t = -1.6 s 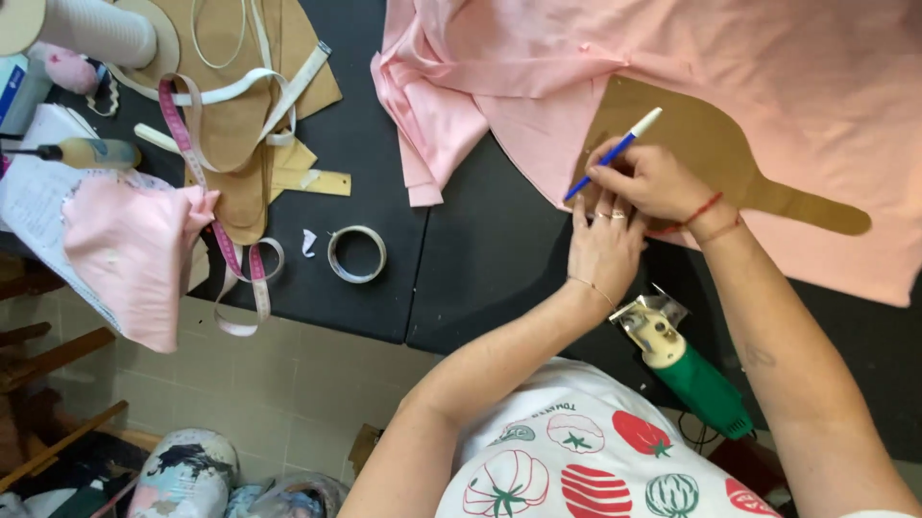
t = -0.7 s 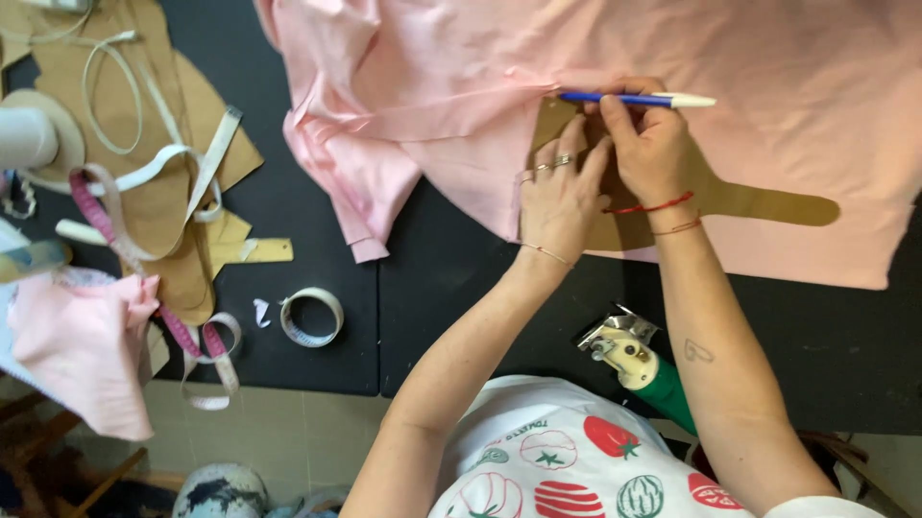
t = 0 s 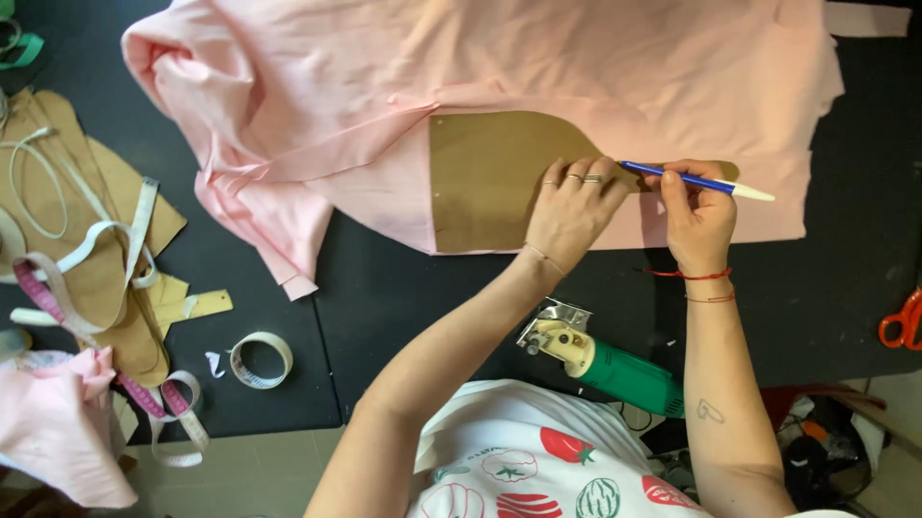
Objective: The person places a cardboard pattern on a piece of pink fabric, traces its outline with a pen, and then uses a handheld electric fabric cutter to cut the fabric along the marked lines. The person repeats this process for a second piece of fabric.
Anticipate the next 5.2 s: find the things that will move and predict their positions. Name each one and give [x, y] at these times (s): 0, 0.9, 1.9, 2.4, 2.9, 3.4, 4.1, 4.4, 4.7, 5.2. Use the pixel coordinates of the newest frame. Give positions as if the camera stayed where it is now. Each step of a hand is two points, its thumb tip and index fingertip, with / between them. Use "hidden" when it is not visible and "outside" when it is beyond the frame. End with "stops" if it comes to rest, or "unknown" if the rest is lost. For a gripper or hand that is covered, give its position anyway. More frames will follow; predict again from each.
blue pen with white cap: [696, 180] [776, 233] [627, 243] [506, 232] [703, 240] [705, 300] stops
paddle-shaped cardboard pattern: [519, 180] [524, 167] [550, 178] [522, 178] [533, 189] [539, 185] [538, 190] [281, 146] [205, 177] [205, 177]
green electric fabric cutter: [602, 364] [602, 364] [602, 364] [602, 364] [602, 364] [595, 353] [631, 386] [532, 379] [472, 349] [459, 328]
left hand: [612, 188]/[616, 186] [671, 172]/[740, 174] [535, 198]/[539, 196] [435, 245]/[446, 237] [458, 251]/[471, 240] [470, 252]/[459, 250] [453, 252]/[451, 247] [190, 221]/[185, 215] [188, 295]/[189, 283] [385, 261]/[391, 263]
right hand: [669, 168]/[670, 167] [776, 215]/[781, 209] [589, 245]/[590, 241] [474, 255]/[470, 245] [670, 253]/[684, 277] [585, 402]/[605, 347] [613, 425]/[597, 390] [481, 416]/[516, 371] [403, 374]/[459, 340] [393, 332]/[445, 318]

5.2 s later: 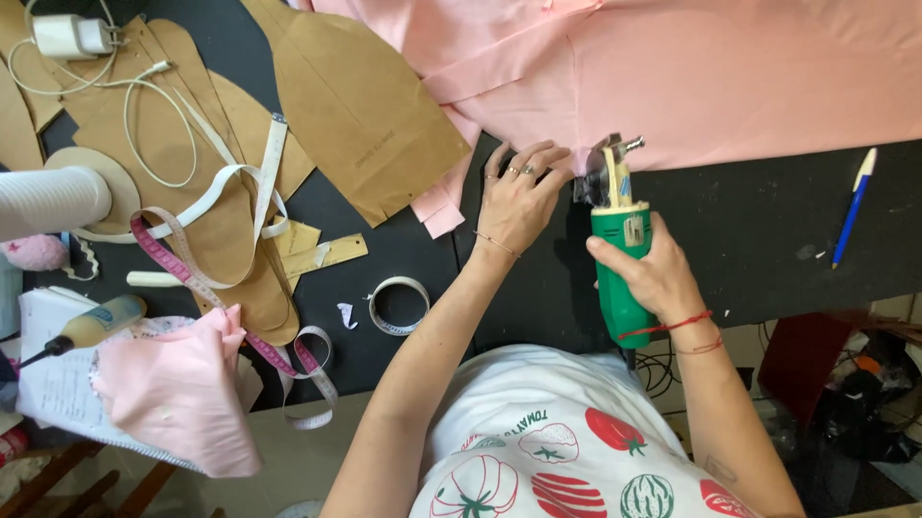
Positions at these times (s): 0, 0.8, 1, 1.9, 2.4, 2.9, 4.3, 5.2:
green electric fabric cutter: [622, 248] [618, 128] [618, 97] [698, 260] [739, 206] [783, 153] [816, 100] [879, 138]
left hand: [559, 174]/[569, 174] [553, 171]/[562, 174] [561, 173]/[565, 165] [662, 163]/[686, 159] [669, 155]/[693, 148] [722, 94]/[709, 96] [754, 37]/[764, 42] [743, 32]/[773, 38]
right hand: [586, 243]/[623, 231] [559, 122]/[600, 118] [560, 88]/[598, 84] [665, 235]/[680, 247] [715, 162]/[720, 192] [769, 101]/[755, 146] [870, 24]/[800, 81] [905, 87]/[865, 114]

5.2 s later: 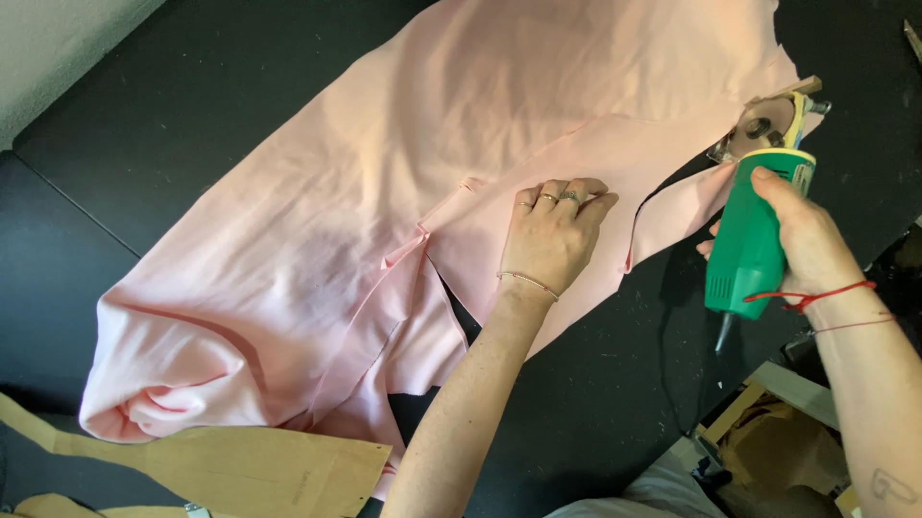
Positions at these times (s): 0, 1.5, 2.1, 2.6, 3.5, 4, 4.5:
green electric fabric cutter: [761, 209] [855, 176] [865, 120] [839, 89] [764, 70] [740, 94] [738, 124]
left hand: [579, 203]/[610, 198] [749, 171]/[766, 141] [737, 163]/[747, 150] [734, 181]/[751, 151] [727, 190]/[740, 166] [727, 189]/[741, 162] [632, 236]/[636, 227]
right hand: [756, 174]/[735, 193] [832, 177]/[821, 167] [845, 143]/[820, 109] [829, 128]/[802, 88] [788, 106]/[715, 62] [769, 134]/[688, 87] [751, 166]/[718, 124]

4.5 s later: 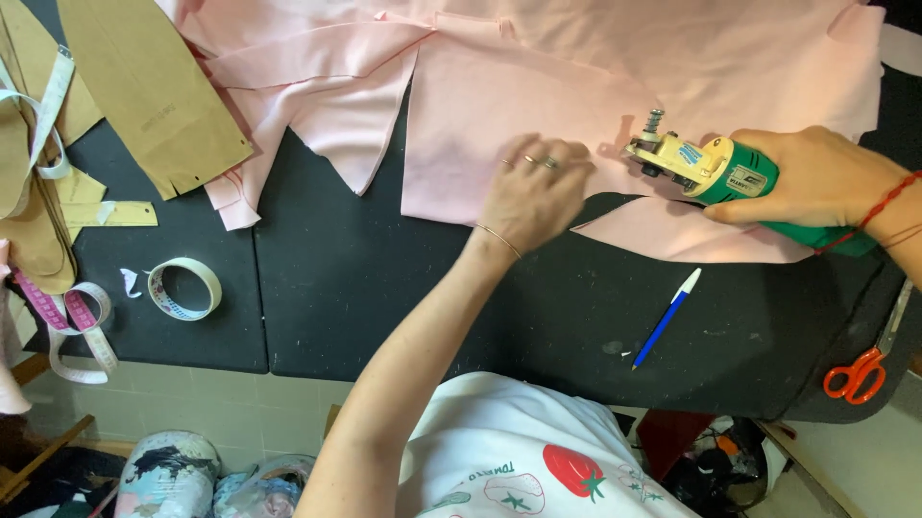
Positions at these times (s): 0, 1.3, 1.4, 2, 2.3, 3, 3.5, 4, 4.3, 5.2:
green electric fabric cutter: [738, 176] [690, 118] [697, 128] [689, 122] [678, 86] [596, 30] [508, 8] [636, 128] [684, 334] [419, 469]
paddle-shaped pink fabric piece: hidden hidden hidden hidden [470, 115] [470, 115] [470, 115] [497, 135] [465, 212] [447, 301]
left hand: [584, 171]/[594, 166] [562, 150]/[579, 157] [561, 147]/[576, 156] [560, 145]/[573, 155] [560, 147]/[573, 153] [556, 147]/[568, 151] [553, 144]/[566, 149] [430, 148]/[416, 129] [414, 243]/[410, 227] [421, 368]/[435, 370]
right hand: [713, 213]/[726, 169] [653, 146]/[675, 113] [658, 154]/[681, 121] [650, 150]/[673, 115] [645, 121]/[670, 84] [570, 77]/[582, 26] [485, 60]/[513, 28] [606, 178]/[626, 94] [647, 343]/[671, 308] [398, 454]/[432, 448]

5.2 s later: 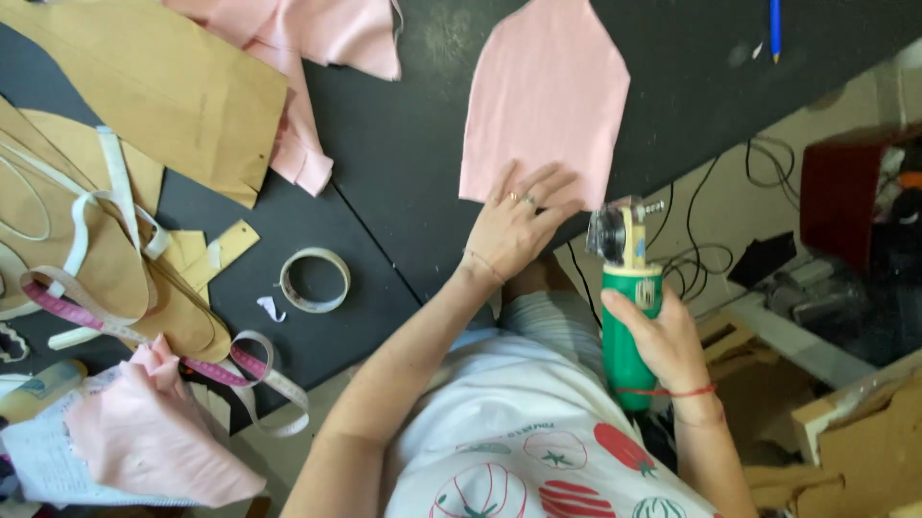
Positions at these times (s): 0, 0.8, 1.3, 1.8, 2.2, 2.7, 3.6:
green electric fabric cutter: [631, 305] [628, 265] [636, 233] [646, 200] [665, 166] [673, 137] [810, 67]
paddle-shaped pink fabric piece: [547, 101] [543, 115] [541, 106] [536, 100] [533, 100] [532, 97] [564, 90]
left hand: [564, 213]/[578, 204] [556, 211]/[583, 203] [554, 211]/[580, 201] [555, 209]/[577, 206] [555, 207]/[577, 205] [558, 208]/[578, 203] [539, 87]/[509, 58]
right hand: [601, 296]/[627, 288] [585, 253]/[614, 263] [587, 216]/[613, 232] [624, 181]/[626, 205] [637, 154]/[644, 157] [640, 131]/[650, 127] [769, 86]/[814, 56]

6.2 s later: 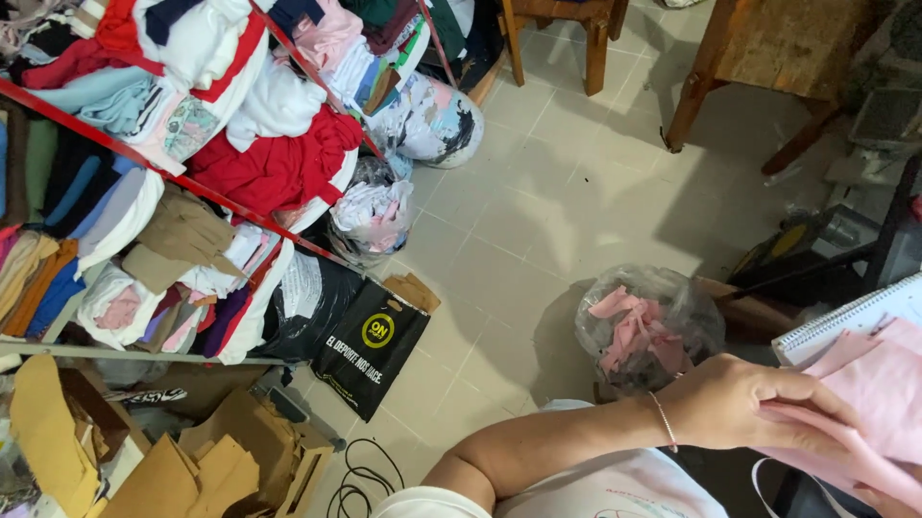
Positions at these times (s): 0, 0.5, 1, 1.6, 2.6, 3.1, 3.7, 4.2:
paddle-shaped pink fabric piece: [857, 424] outside [917, 415] [900, 410] stops
left hand: [819, 447]/[843, 418] [914, 375]/outside [921, 515]/outside outside outside outside outside outside

